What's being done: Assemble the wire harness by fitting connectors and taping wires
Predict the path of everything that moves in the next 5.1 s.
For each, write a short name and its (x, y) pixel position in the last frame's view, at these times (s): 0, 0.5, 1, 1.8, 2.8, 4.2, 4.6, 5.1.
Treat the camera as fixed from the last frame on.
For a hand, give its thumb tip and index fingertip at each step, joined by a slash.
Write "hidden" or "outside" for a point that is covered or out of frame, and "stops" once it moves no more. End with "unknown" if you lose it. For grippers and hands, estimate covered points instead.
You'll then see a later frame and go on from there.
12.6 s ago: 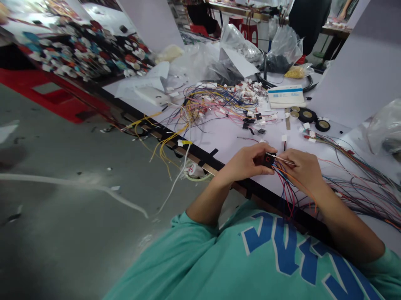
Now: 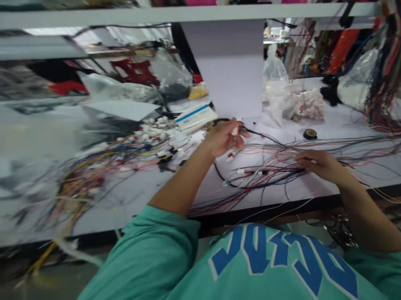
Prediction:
dark wire bundle with white connector: (273, 140) (253, 152) (259, 154) (257, 158) (256, 163) (254, 168) (256, 167) (258, 165)
left hand: (238, 117)/(242, 126) (232, 141)/(237, 149) (231, 144)/(231, 152) (231, 148)/(234, 153) (235, 154)/(238, 157) (240, 155)/(242, 160) stops
right hand: (295, 162)/(290, 164) (247, 154)/(242, 156) (278, 146)/(276, 147) (266, 155)/(266, 160) (264, 156)/(265, 162) (265, 165)/(259, 168) (273, 164)/(263, 168) (273, 166)/(270, 171)

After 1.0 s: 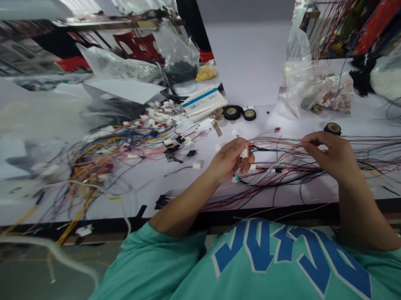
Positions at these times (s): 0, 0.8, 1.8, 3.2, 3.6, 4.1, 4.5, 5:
dark wire bundle with white connector: (276, 150) (273, 155) (272, 160) (268, 165) (271, 164) (273, 162) (283, 161) (275, 156)
left hand: (251, 141)/(248, 148) (249, 144)/(250, 149) (255, 153)/(255, 154) (259, 153)/(258, 157) (260, 154)/(258, 157) (259, 150)/(255, 155) (253, 145)/(252, 152) (253, 147)/(251, 153)
right hand: (303, 144)/(299, 145) (287, 155)/(286, 159) (285, 155)/(283, 162) (285, 165)/(277, 168) (292, 164)/(281, 168) (292, 166)/(289, 171) (319, 171)/(321, 175) (275, 187)/(272, 189)

